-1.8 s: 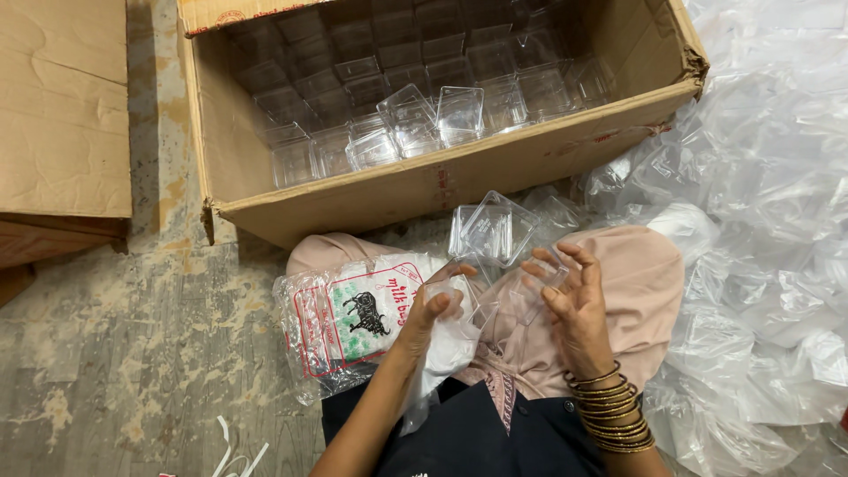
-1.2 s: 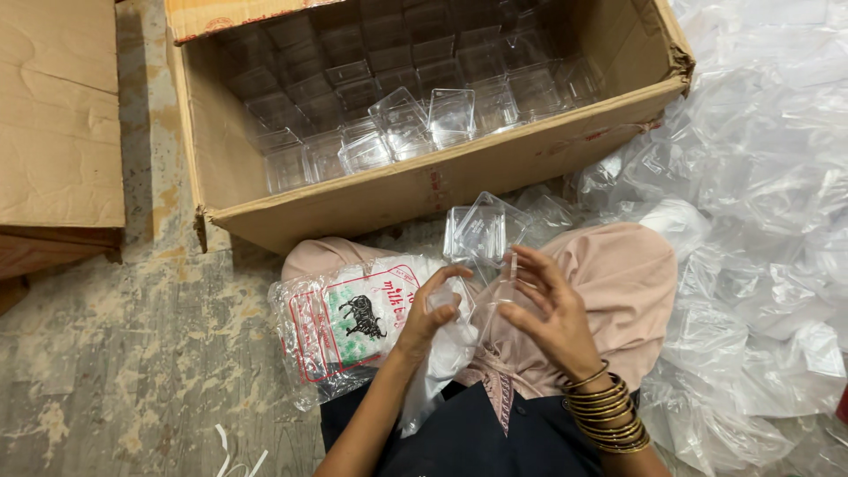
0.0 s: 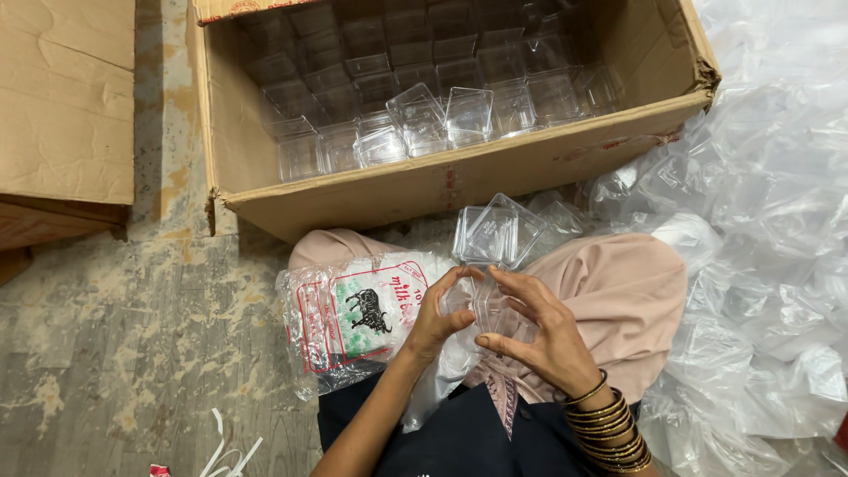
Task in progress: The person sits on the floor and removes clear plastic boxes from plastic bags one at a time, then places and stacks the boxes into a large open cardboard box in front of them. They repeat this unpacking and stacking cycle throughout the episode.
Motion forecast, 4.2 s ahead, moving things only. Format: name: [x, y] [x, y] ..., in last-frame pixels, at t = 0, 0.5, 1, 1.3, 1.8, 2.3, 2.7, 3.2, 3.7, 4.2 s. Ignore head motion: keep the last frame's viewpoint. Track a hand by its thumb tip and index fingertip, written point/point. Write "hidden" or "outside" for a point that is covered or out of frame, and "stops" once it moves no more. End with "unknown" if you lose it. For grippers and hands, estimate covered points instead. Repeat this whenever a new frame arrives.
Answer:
thin translucent plastic bag: [444, 364] [446, 366] [445, 365] [444, 365] [433, 367] stops
left hand: [469, 320]/[481, 279] [477, 325]/[481, 277] [479, 325]/[480, 274] [482, 324]/[482, 275] [455, 300]/[481, 292] [466, 319]/[476, 284] [460, 313]/[473, 281] [459, 322]/[471, 274] [459, 321]/[471, 277] [472, 326]/[477, 278]
right hand: [481, 343]/[491, 271] [483, 345]/[495, 275] [490, 341]/[498, 275] [490, 342]/[495, 277] [482, 355]/[492, 299] [480, 340]/[500, 262] [473, 344]/[487, 267] [478, 350]/[487, 273] [476, 348]/[486, 274] [487, 342]/[500, 264]

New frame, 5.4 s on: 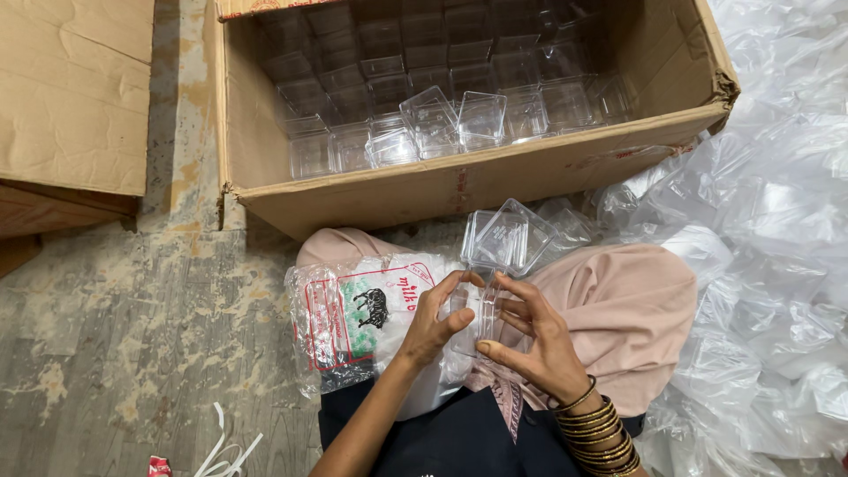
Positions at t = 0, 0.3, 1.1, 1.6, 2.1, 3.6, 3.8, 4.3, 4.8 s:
clear plastic box: [481, 311] [480, 310] [487, 302] [484, 307] [486, 307] [548, 298] [668, 296] [675, 297] [675, 297]
thin translucent plastic bag: [431, 368] [427, 368] [428, 371] [428, 366] [432, 367] [436, 358] [414, 363] [418, 357] [394, 322]
left hand: [466, 316]/[478, 288] [466, 316]/[483, 285] [471, 326]/[480, 294] [449, 305]/[478, 284] [459, 298]/[479, 289] [456, 290]/[474, 271] [464, 315]/[461, 312] [452, 283]/[459, 280] [429, 251]/[428, 254]
right hand: [482, 351]/[501, 278] [481, 347]/[499, 275] [482, 339]/[513, 265] [473, 343]/[494, 268] [472, 340]/[494, 268] [534, 328]/[570, 262] [639, 312]/[699, 277] [500, 374]/[504, 335] [507, 356]/[512, 319]

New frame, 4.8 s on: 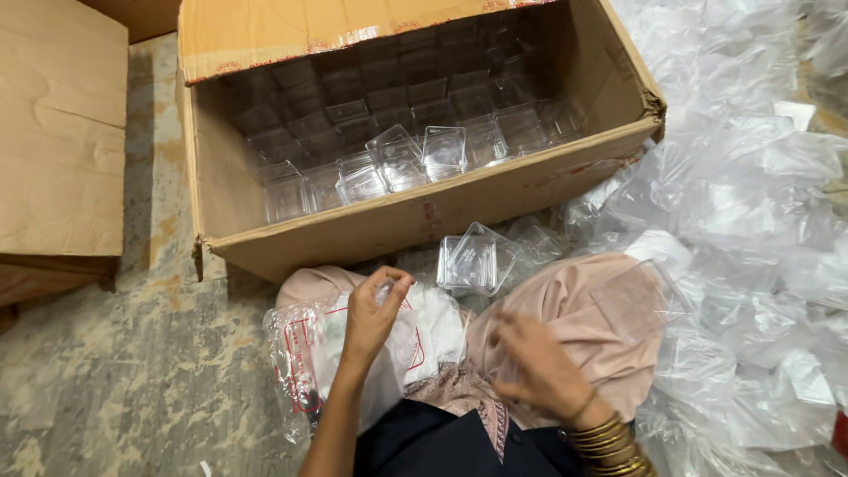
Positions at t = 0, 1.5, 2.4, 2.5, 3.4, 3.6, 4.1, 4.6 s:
clear plastic box: [639, 299] [639, 299] [639, 299] [639, 299] [639, 299] [639, 299] [639, 299] [570, 216]
clear plastic box: [482, 257] [447, 314] [452, 316] [453, 315] [446, 312] [456, 306] [480, 267] [479, 250]
thin translucent plastic bag: [378, 355] [425, 381] [426, 384] [427, 384] [427, 383] [427, 387] [407, 379] [416, 364]
left hand: [406, 280]/[406, 283] [437, 320]/[445, 270] [444, 313]/[453, 272] [447, 320]/[441, 268] [442, 330]/[444, 269] [456, 319]/[453, 285] [418, 313]/[425, 311] [400, 335]/[409, 305]
right hand: [493, 377]/[494, 338] [447, 349]/[456, 276] [455, 351]/[466, 276] [456, 352]/[467, 278] [449, 349]/[462, 278] [455, 343]/[479, 262] [501, 277]/[502, 245] [535, 280]/[569, 242]

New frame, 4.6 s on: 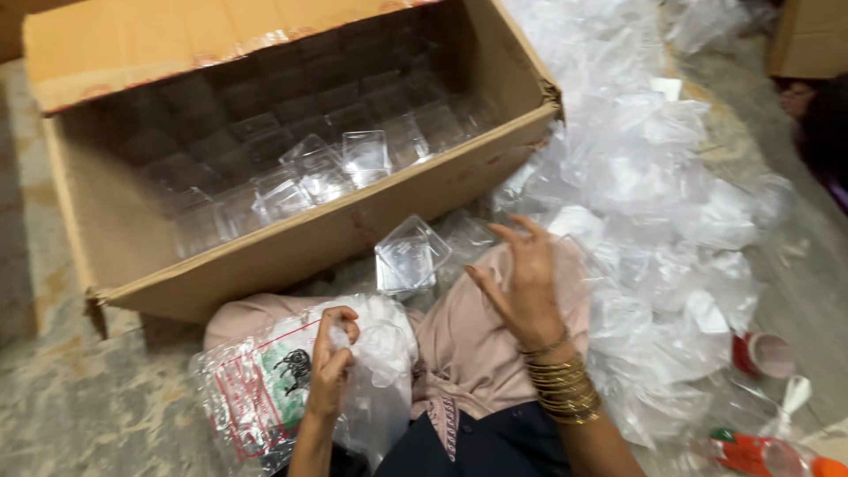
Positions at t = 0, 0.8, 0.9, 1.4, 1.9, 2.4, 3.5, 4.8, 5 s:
clear plastic box: [490, 202] [410, 122] [411, 139] [403, 142] stops
thin translucent plastic bag: [371, 378] [388, 351] [389, 350] [406, 352] [392, 361] [392, 370] [388, 379] [384, 321] [387, 325]
left hand: [350, 352]/[354, 318] [368, 314]/[363, 303] [376, 312]/[369, 301] [389, 299]/[400, 287] [391, 305]/[394, 305] [410, 307]/[406, 308] [409, 315]/[405, 307] [373, 264]/[381, 264] [368, 269]/[377, 269]
right hand: [473, 271]/[498, 229] [408, 143]/[428, 104] [399, 143]/[419, 106] [429, 287]/[426, 292] [435, 299]/[431, 297] [425, 308]/[425, 303] [421, 316]/[424, 308] [423, 282]/[411, 256] [421, 284]/[404, 256]

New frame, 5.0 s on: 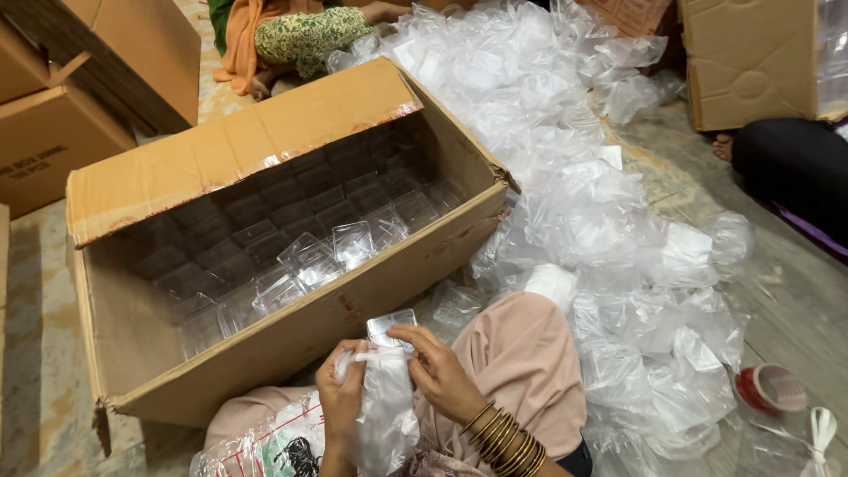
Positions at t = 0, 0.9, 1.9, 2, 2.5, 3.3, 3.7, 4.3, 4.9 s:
thin translucent plastic bag: [384, 404] [387, 421] [408, 408] [405, 410] [408, 426] [412, 429] [413, 431] stops
left hand: [364, 350]/[372, 349] [382, 363]/[391, 368] [392, 361]/[396, 351] [390, 361]/[393, 355] [398, 365]/[397, 366] [399, 369]/[395, 382] [400, 371]/[401, 377] [401, 368]/[392, 388] [400, 367]/[394, 388]
right hand: [411, 357]/[392, 331] [559, 256]/[552, 262] [412, 398]/[421, 339] [412, 400]/[420, 344] [411, 375]/[418, 369] [422, 365]/[418, 364] [421, 369]/[417, 366] [416, 376]/[415, 373] [413, 376]/[414, 371]

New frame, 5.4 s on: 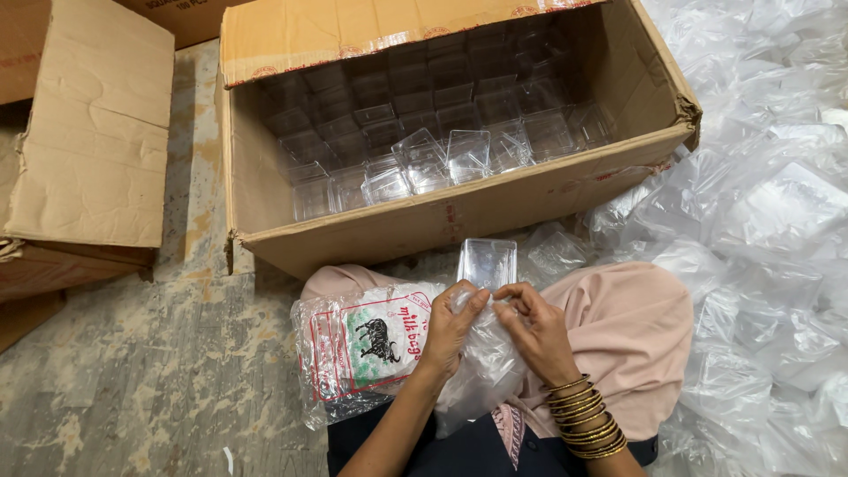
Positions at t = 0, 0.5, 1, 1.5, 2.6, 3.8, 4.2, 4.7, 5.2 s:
thin translucent plastic bag: [480, 360] [477, 361] [478, 362] [477, 365] [478, 367] [464, 364] [458, 367] [460, 361] [456, 360]
left hand: [485, 295]/[480, 308] [485, 299]/[485, 304] [482, 293]/[485, 304] [486, 298]/[486, 305] [475, 300]/[481, 320] [478, 301]/[483, 299] [485, 310]/[486, 306] [482, 305]/[478, 308] [476, 294]/[463, 310]
right hand: [500, 303]/[500, 297] [503, 302]/[503, 303] [501, 303]/[501, 305] [504, 302]/[504, 299] [506, 306]/[510, 311] [500, 316]/[501, 311] [507, 324]/[488, 310] [490, 325]/[499, 288] [489, 322]/[498, 312]

